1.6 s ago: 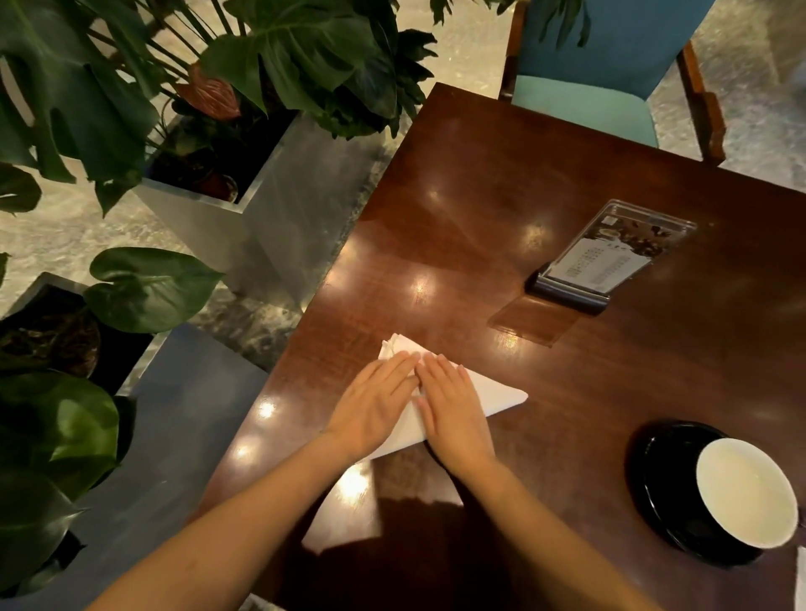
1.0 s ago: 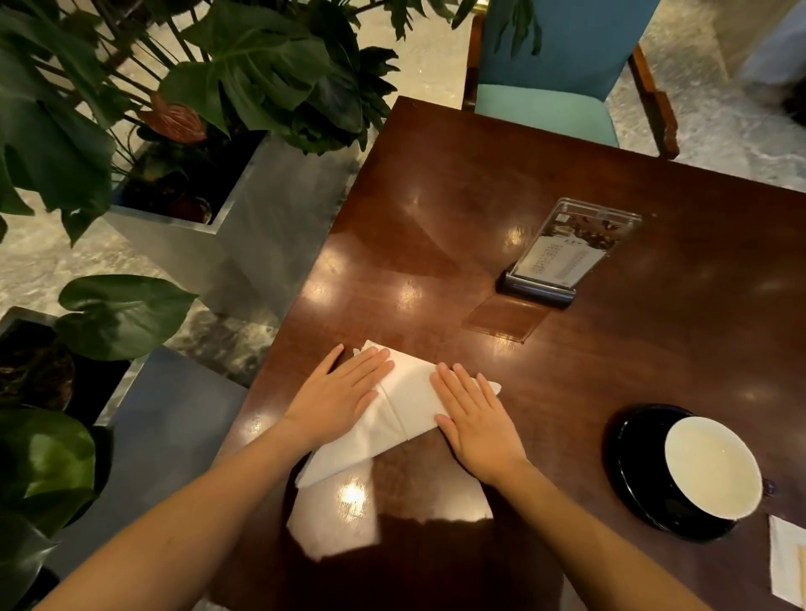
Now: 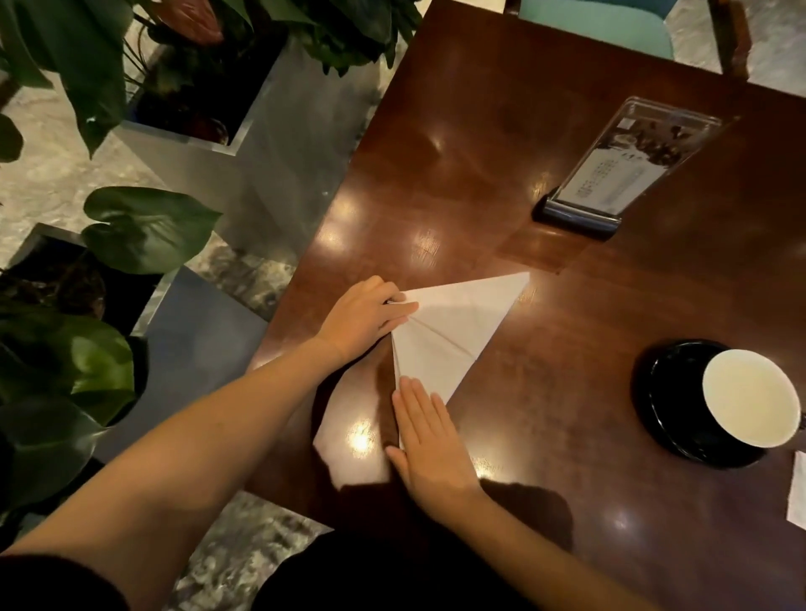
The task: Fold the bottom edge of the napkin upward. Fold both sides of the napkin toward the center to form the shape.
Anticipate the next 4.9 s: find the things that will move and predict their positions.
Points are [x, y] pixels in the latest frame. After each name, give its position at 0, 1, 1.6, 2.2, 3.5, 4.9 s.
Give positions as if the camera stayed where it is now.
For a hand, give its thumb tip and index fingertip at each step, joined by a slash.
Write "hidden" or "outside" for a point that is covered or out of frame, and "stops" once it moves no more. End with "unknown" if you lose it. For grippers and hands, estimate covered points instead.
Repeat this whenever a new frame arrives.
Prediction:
white folded napkin: [443, 335] [441, 326] [441, 331] [442, 335] [444, 299] [439, 292]
left hand: [399, 319]/[414, 303] [380, 333]/[384, 321] [379, 331]/[377, 333] [378, 331]/[375, 333] [396, 337]/[384, 332] [406, 314]/[410, 276]
right hand: [389, 442]/[397, 394] [479, 430]/[482, 431] [467, 434]/[475, 451] [449, 424]/[466, 440] [494, 334]/[495, 341] [464, 237]/[458, 226]

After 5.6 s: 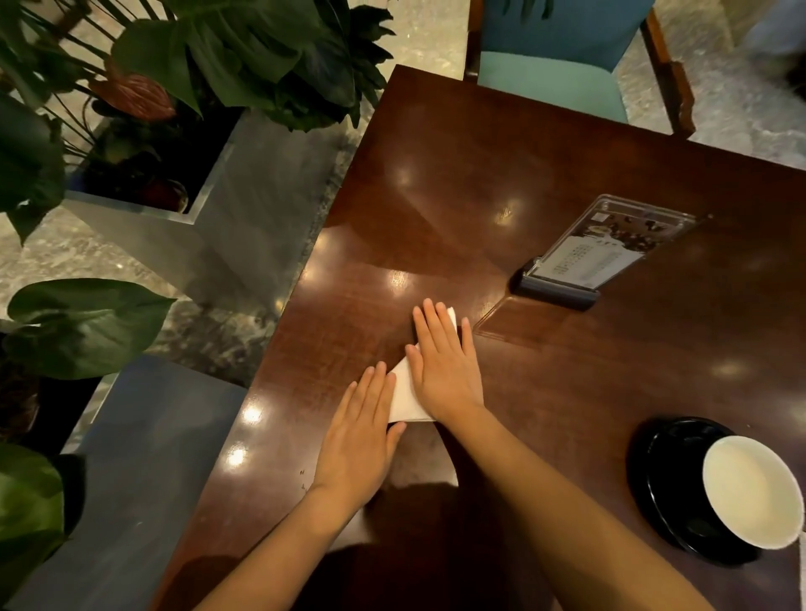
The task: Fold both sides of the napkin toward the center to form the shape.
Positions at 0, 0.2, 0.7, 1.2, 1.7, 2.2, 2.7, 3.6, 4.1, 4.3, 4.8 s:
white folded napkin: [413, 384] [412, 389] [420, 387] [428, 385] [430, 376] [427, 394] [438, 446] [433, 456] [458, 454] [442, 453] [440, 468]
left hand: [401, 421]/[382, 378] [396, 428]/[376, 383] [383, 413]/[353, 379] [405, 424]/[394, 381] [413, 421]/[393, 389] [408, 407]/[408, 395] [410, 445]/[420, 447] [387, 455]/[391, 468] [453, 459]/[446, 412] [414, 465]/[409, 421] [415, 473]/[396, 431]
right hand: [411, 344]/[420, 308] [425, 329]/[440, 294] [445, 300]/[462, 273] [443, 301]/[458, 274] [463, 418]/[432, 384] [454, 360]/[441, 357] [432, 374]/[451, 397] [470, 439]/[473, 396] [478, 441]/[474, 405] [480, 440]/[478, 397] [481, 454]/[480, 432]

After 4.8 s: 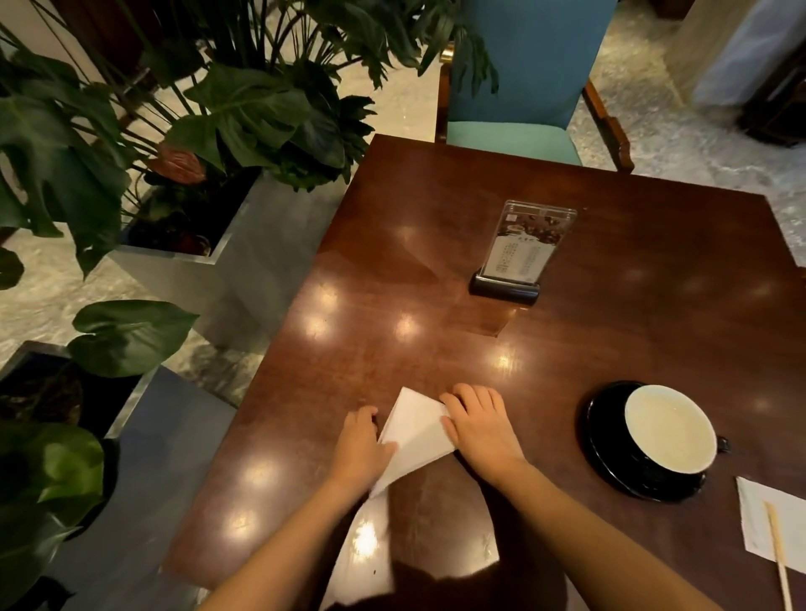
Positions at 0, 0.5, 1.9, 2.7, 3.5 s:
white folded napkin: [413, 436] [463, 462] [513, 411] [509, 416] [508, 422]
left hand: [392, 439]/[376, 408] [437, 470]/[434, 469] [503, 464]/[500, 459] [498, 479]/[493, 479] [497, 476]/[492, 477]
right hand: [446, 420]/[446, 405] [493, 438]/[487, 429] [559, 377]/[545, 365] [499, 348]/[496, 360] [513, 383]/[527, 394]

